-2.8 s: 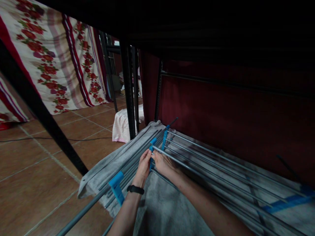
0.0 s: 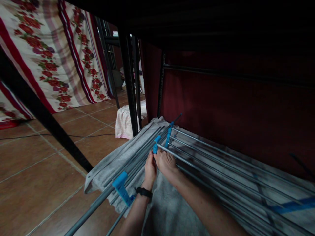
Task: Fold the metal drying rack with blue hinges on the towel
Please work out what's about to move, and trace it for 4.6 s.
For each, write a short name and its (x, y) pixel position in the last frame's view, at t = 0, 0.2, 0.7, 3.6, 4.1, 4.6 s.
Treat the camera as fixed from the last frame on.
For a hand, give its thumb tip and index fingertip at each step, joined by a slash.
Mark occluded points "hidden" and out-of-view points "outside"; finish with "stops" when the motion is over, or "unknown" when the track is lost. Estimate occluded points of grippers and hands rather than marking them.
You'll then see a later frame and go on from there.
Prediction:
metal rack with blue hinges: (210, 173) (209, 172) (210, 172) (232, 159) (229, 156) (227, 157)
left hand: (151, 153)/(156, 151) (152, 153)/(156, 152) (152, 152)/(156, 152) (176, 141)/(175, 146) (178, 139)/(177, 141) (178, 139)/(176, 141)

